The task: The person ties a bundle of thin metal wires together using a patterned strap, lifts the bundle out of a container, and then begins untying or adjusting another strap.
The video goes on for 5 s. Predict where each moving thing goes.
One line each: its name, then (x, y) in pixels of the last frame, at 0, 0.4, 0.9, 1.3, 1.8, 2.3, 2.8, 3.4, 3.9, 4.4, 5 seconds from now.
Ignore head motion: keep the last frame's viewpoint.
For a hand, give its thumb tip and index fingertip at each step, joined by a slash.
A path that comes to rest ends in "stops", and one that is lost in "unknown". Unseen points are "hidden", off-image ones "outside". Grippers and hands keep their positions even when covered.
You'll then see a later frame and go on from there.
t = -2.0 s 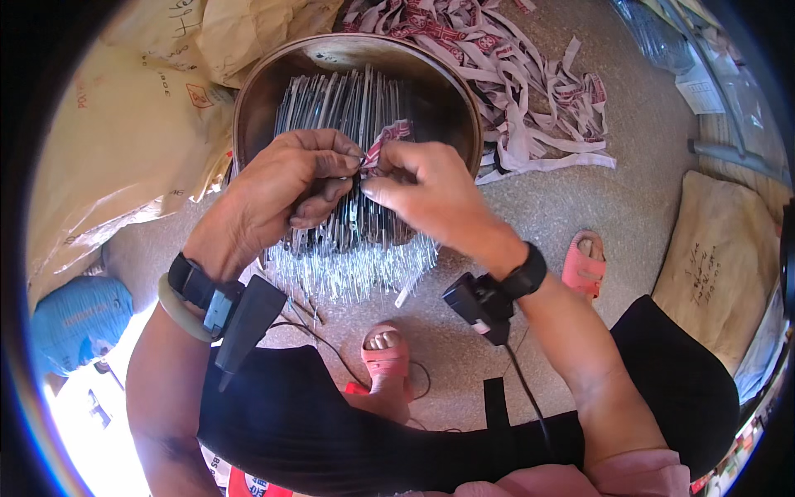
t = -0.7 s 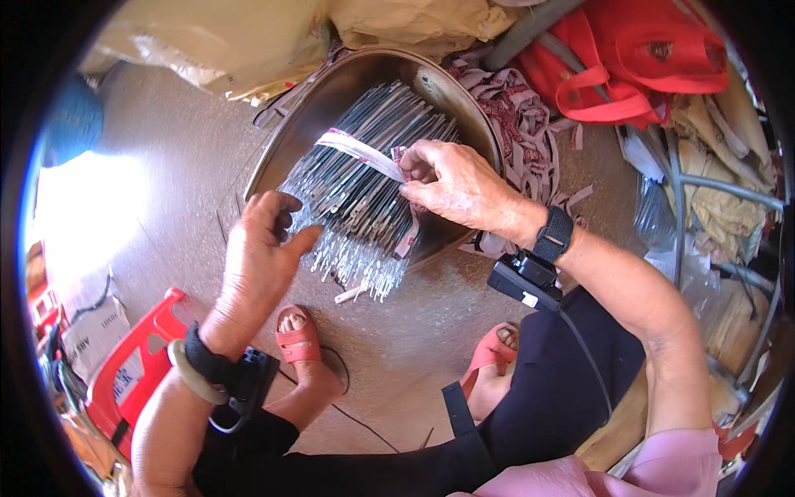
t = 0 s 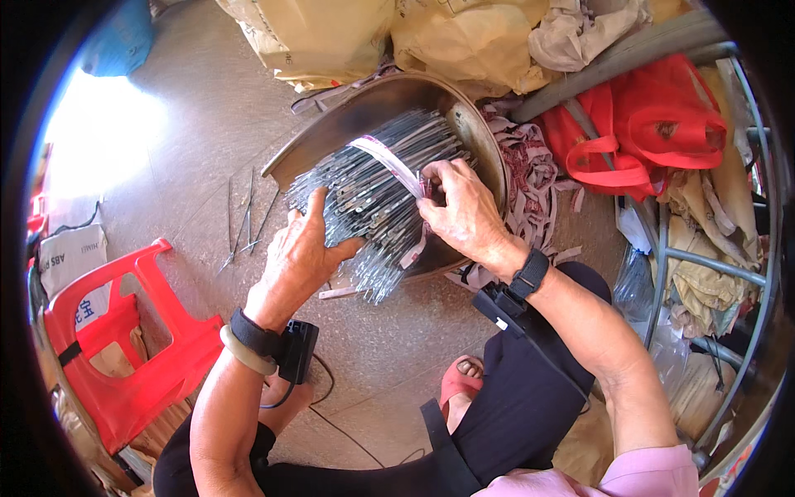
bundle of thin metal wires tied with a patterned strap: (379, 196) (379, 195) (386, 192) (381, 192) (368, 176) (369, 173) (366, 195) (370, 192) (375, 190) (374, 189) (372, 195)
left hand: (355, 245)/(320, 189) (364, 239)/(339, 187) (372, 227)/(348, 176) (371, 295)/(341, 248) (343, 236)/(316, 192) (356, 218)/(338, 174) (343, 237)/(312, 208) (338, 230)/(323, 206) (353, 226)/(346, 211) (320, 214)/(309, 204) (327, 183)/(326, 153)
right hand: (425, 197)/(432, 177) (431, 206)/(425, 190) (427, 204)/(420, 187) (431, 233)/(432, 202) (398, 202)/(391, 172) (403, 192)/(393, 168) (421, 177)/(422, 160) (413, 187)/(415, 164) (416, 192)/(414, 169) (421, 179)/(422, 163) (400, 167)/(407, 147)

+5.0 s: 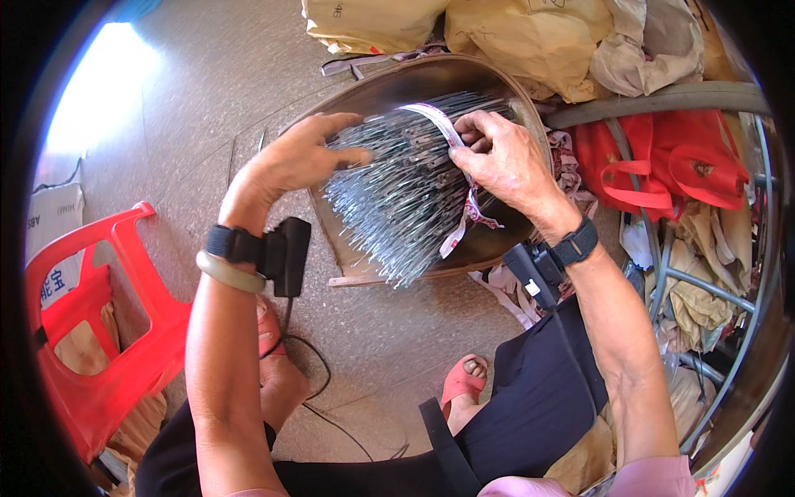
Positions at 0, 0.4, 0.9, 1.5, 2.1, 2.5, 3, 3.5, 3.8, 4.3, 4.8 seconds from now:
bundle of thin metal wires tied with a patterned strap: (416, 176) (416, 181) (419, 186) (420, 181) (421, 176) (417, 175) (439, 172) (432, 174) (433, 175) (428, 174) (416, 167)
left hand: (367, 155)/(364, 121) (372, 140)/(363, 135) (379, 136)/(372, 131) (378, 195)/(352, 163) (359, 188)/(369, 157) (366, 182)/(359, 155) (430, 224)/(418, 204) (415, 278)/(391, 233) (408, 264)/(389, 231) (399, 249)/(391, 240) (390, 256)/(381, 228)
right hand: (459, 152)/(461, 132) (444, 123)/(457, 120) (444, 128)/(450, 125) (463, 162)/(471, 153) (466, 167)/(465, 148) (459, 173)/(461, 147) (476, 213)/(484, 192) (476, 218)/(480, 197) (476, 219)/(480, 197) (479, 223)/(480, 198) (476, 208)/(468, 196)

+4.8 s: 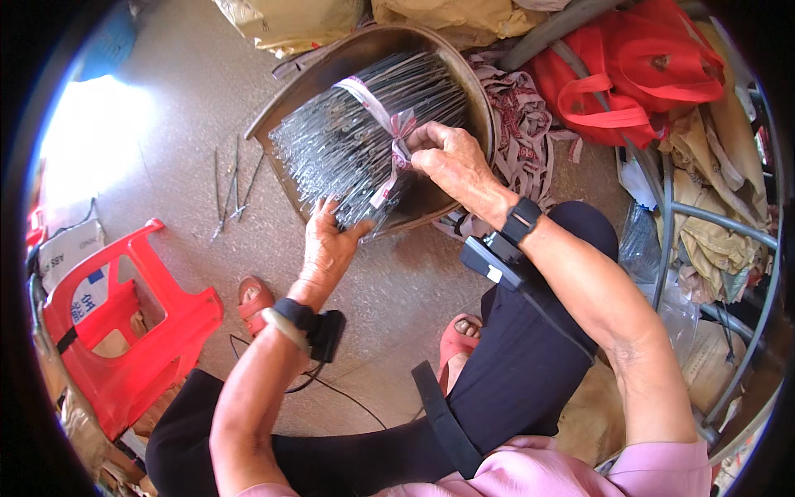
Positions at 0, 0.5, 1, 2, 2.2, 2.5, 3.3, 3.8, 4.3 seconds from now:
bundle of thin metal wires tied with a patterned strap: (364, 134) (385, 123) (395, 128) (378, 136) (383, 133) (389, 137) (408, 161) (371, 136) (352, 139)
left hand: (359, 218)/(349, 194) (356, 196)/(349, 173) (368, 188)/(356, 185) (345, 139)/(332, 123) (349, 113)/(337, 87) (399, 112)/(363, 64) (376, 107)/(397, 128) (323, 102)/(327, 113) (315, 168)/(291, 107)
right hand: (421, 158)/(418, 150) (400, 143)/(405, 145) (417, 149)/(414, 152) (404, 127)/(401, 120) (434, 115)/(428, 121) (451, 134)/(433, 148) (471, 151)/(475, 208) (397, 123)/(411, 148) (364, 109)/(385, 97)

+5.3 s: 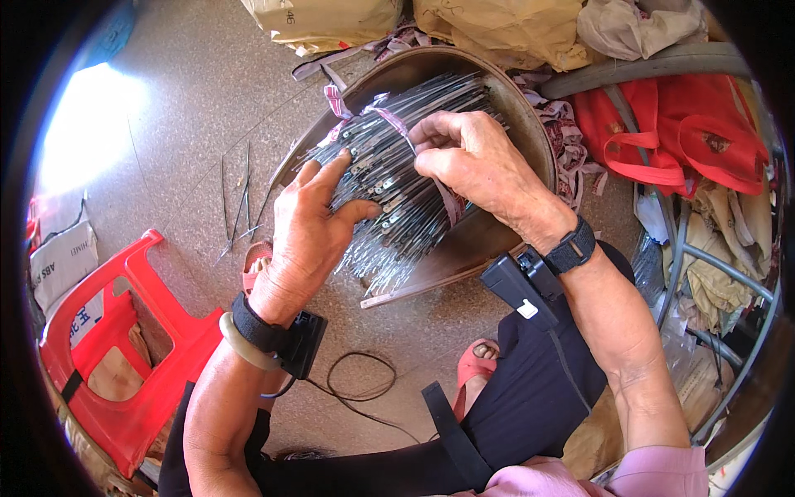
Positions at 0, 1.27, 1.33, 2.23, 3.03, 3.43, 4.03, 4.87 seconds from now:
left hand: (366, 213)/(343, 156) (361, 173)/(351, 172) (358, 173)/(348, 170) (388, 252)/(361, 205) (395, 232)/(384, 187) (375, 250)/(353, 209) (374, 243)/(342, 211) (372, 224)/(373, 203)
right hand: (422, 163)/(419, 148) (426, 181)/(425, 159) (426, 178)/(426, 158) (446, 212)/(443, 183) (450, 210)/(441, 186) (463, 190)/(458, 171) (452, 200)/(455, 173) (455, 209)/(449, 188)

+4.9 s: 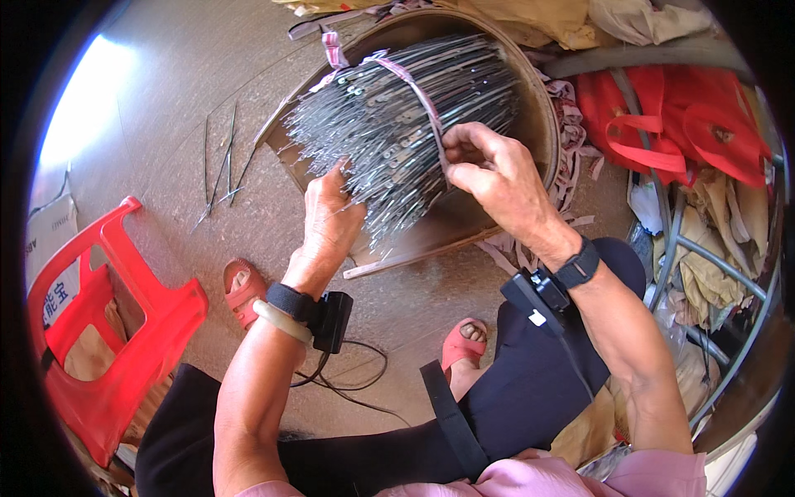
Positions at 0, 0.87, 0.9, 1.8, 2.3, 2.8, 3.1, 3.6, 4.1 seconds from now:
bundle of thin metal wires tied with a patterned strap: (400, 124) (395, 116) (393, 111) (391, 106) (394, 105) (396, 105) (390, 117) stops
left hand: (362, 186)/(365, 163) (379, 202)/(341, 169) (376, 198)/(333, 163) (360, 205)/(344, 161) (368, 200)/(358, 168) (379, 196)/(374, 160) (365, 233)/(332, 198) (368, 226)/(347, 201) (375, 206)/(358, 188)
right hand: (456, 167)/(449, 148) (446, 170)/(433, 138) (444, 166)/(430, 134) (428, 165)/(421, 125) (438, 172)/(423, 143) (444, 164)/(424, 142) (439, 147)/(426, 142) (436, 142)/(427, 139) (450, 188)/(438, 158)

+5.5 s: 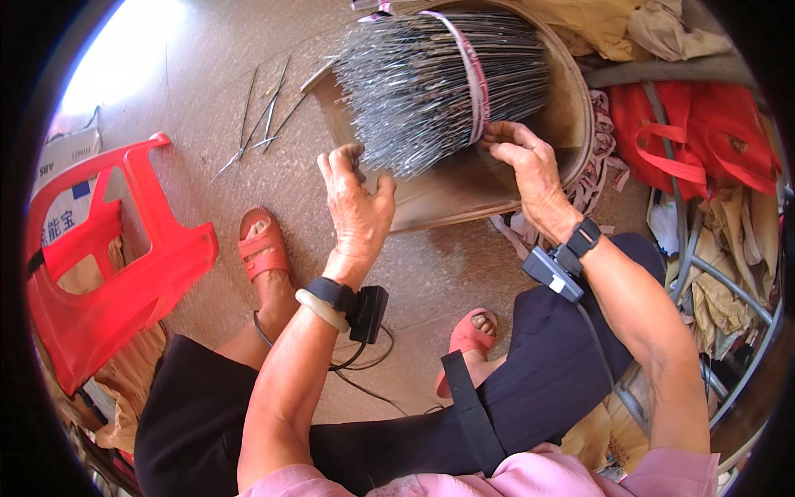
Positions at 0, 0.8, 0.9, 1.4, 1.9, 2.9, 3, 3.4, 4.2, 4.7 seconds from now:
bundle of thin metal wires tied with a patterned strap: (437, 87) (443, 85) (442, 87) (451, 84) (445, 87) (441, 103) (441, 103) (441, 103) (423, 120) (439, 149)
left hand: (382, 177)/(361, 147) (379, 163)/(369, 135) (379, 161)/(358, 132) (395, 144)/(376, 131) (410, 136)/(408, 120) (307, 159)/(320, 138) (288, 160)/(303, 137) (185, 215)/(196, 195) (444, 13)/(407, 27) (460, 58)/(392, 69)
right hand: (498, 144)/(486, 131) (495, 137)/(481, 128) (495, 136)/(482, 128) (494, 136)/(481, 127) (498, 135)/(484, 123) (458, 192)/(459, 187) (443, 205)/(444, 204) (523, 169)/(502, 187) (507, 101)/(461, 113) (529, 117)/(486, 128)

